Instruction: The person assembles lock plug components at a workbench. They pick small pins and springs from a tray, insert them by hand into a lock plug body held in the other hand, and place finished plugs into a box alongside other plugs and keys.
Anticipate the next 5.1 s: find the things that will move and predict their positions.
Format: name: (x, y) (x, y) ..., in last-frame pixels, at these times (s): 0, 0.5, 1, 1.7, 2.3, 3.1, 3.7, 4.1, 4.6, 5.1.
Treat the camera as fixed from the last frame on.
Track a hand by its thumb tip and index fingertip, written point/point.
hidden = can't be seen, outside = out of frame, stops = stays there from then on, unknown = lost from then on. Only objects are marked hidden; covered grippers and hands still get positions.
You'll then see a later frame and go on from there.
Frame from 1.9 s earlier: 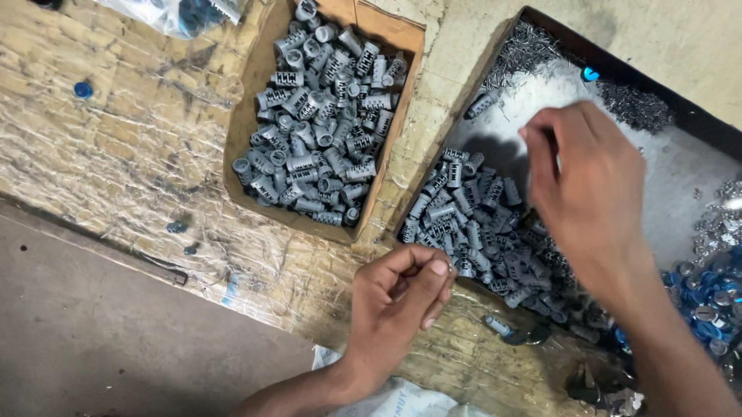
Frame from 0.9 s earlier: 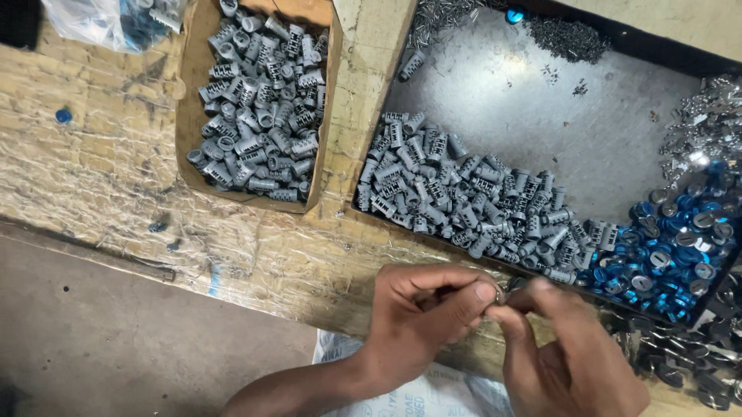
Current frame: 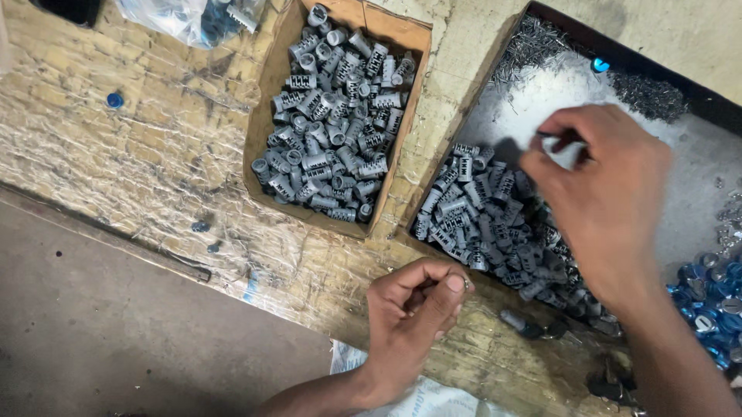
gray lock plug body: (563, 141) (565, 336) (561, 359) (548, 389) (474, 325) (482, 356) (526, 396) (480, 416) outside outside
blue lock cap: hidden hidden hidden hidden hidden (640, 242) (524, 390) (474, 400) (484, 406) (479, 410)
tiny metal shutter with pin: (467, 281) (558, 333) (561, 342) hidden hidden hidden hidden hidden hidden hidden
left hand: (457, 283)/(466, 292) (540, 327)/(547, 344) (550, 346)/(542, 359) (565, 416)/(556, 386) (464, 323)/(470, 316) (477, 358)/(481, 348) (505, 382)/(519, 380) (474, 412)/(470, 393) outside outside/(474, 410)
right hand: (534, 154)/(544, 137) (561, 339)/(581, 316) (544, 363)/(572, 342) (511, 382)/(544, 370) (704, 258)/(728, 263) (646, 257)/(667, 246) (542, 392)/(561, 393) outside/(490, 398) outside outside/(487, 409)

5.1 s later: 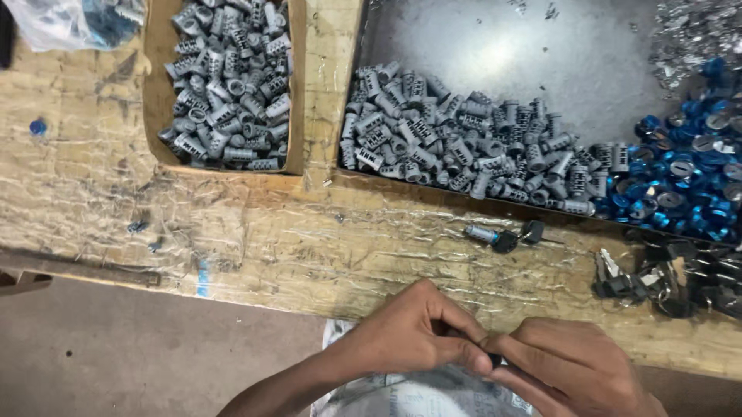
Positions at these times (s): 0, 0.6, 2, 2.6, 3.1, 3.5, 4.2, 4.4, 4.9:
gray lock plug body: (487, 358) (463, 299) (492, 357) (456, 288) (464, 303) (458, 310) (545, 241) hidden hidden
blue lock cap: (495, 360) (539, 269) (492, 356) (459, 292) (465, 303) (459, 309) (556, 237) hidden hidden
pair of black keys with lock plug: (504, 240) (504, 240) (504, 240) (509, 258) (518, 279) (490, 302) (586, 212) hidden hidden
left hand: (480, 369)/(485, 358) (462, 294)/(465, 283) (500, 367)/(511, 359) (457, 282)/(471, 287) (465, 304)/(474, 297) (463, 310)/(470, 303) (480, 289)/(485, 306) (465, 284)/(458, 309) (479, 274)/(489, 289)
right hand: (487, 373)/(491, 343) (546, 301)/(564, 273) (469, 367)/(492, 371) (543, 280)/(558, 255) (523, 308)/(528, 302) (484, 322)/(494, 313) (601, 155)/(582, 157) (715, 40)/(685, 37) (576, 197)/(594, 203)

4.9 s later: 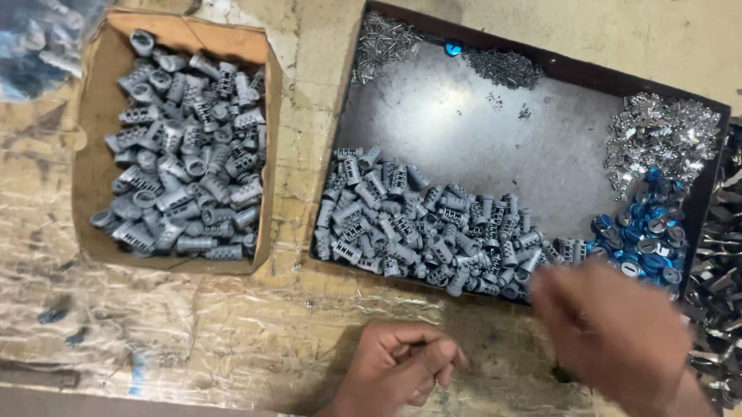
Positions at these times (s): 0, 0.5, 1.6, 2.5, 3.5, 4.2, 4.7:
left hand: (447, 351)/(456, 366) (441, 347)/(447, 346) (431, 328)/(434, 335) (431, 326)/(435, 332) (477, 370)/(471, 372) (455, 325)/(449, 332) (444, 324)/(442, 328)
right hand: (536, 277)/(552, 284) (530, 232)/(532, 220) (512, 150)/(514, 137) (513, 141)/(517, 133) (505, 349)/(503, 333) (438, 131)/(433, 121) (446, 132)/(437, 117)

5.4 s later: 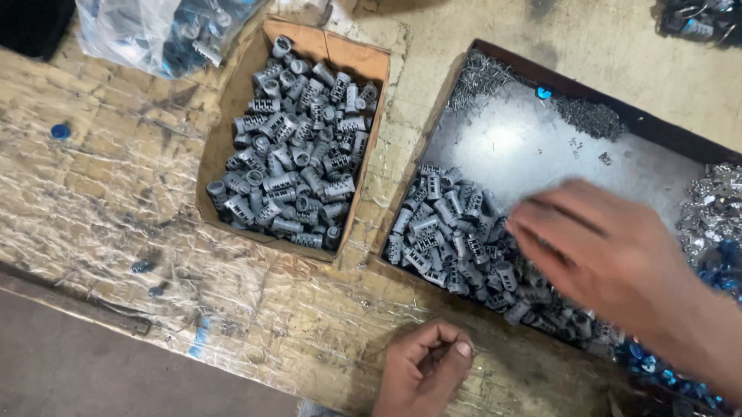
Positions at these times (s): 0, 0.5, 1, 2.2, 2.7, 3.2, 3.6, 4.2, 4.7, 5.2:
gray lock plug body: hidden hidden hidden (556, 396) outside outside outside outside (479, 392) (493, 410)
tiny metal shutter with pin: hidden (518, 400) (494, 392) (509, 376) outside (544, 411) (541, 416) hidden hidden hidden
left hand: (466, 348)/(468, 359) (508, 395)/(519, 395) (501, 395)/(511, 398) (499, 382)/(511, 396) (537, 416)/outside (536, 416)/outside outside outside (479, 383)/(478, 380) (496, 402)/(486, 400)
right hand: (520, 240)/(521, 224) (521, 416)/outside outside/(515, 397) (554, 384)/(569, 363) outside/(559, 404) outside/(547, 400) outside/(537, 409) outside/(516, 416) (662, 293)/(680, 295) (669, 255)/(688, 238)

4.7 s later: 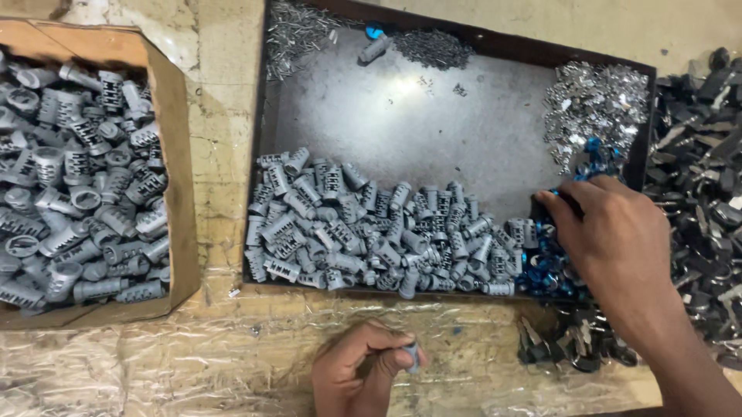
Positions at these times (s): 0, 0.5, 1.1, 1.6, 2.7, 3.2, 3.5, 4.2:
gray lock plug body: (410, 356) (428, 368) (415, 353) (420, 358) (407, 389) outside outside (420, 365)
blue lock cap: hidden hidden hidden (488, 151) (447, 324) outside outside (429, 365)
left hand: (409, 347)/(408, 344) (428, 359)/(421, 360) (417, 346)/(412, 343) (420, 348)/(415, 345) (408, 383)/(406, 373) outside outside/(434, 414) (435, 371)/(433, 355)
right hand: (550, 201)/(566, 197) (539, 166)/(552, 144) (507, 177)/(524, 188) (509, 156)/(514, 135) (466, 360)/(467, 325) outside outside/(441, 414) (546, 325)/(570, 306)

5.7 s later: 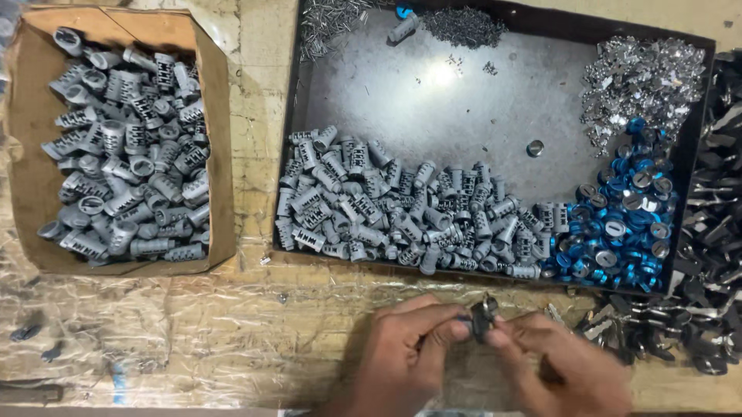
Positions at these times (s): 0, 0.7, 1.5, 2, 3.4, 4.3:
left hand: (453, 338)/(463, 328) (462, 345)/(470, 318) (414, 323)/(415, 320) (391, 326)/(393, 332) (434, 338)/(432, 340) (419, 312)/(425, 318)
right hand: (491, 326)/(500, 327) (584, 105)/(599, 105) (522, 195)/(516, 181) (482, 114)/(482, 105) (461, 341)/(473, 336) (423, 202)/(426, 190)

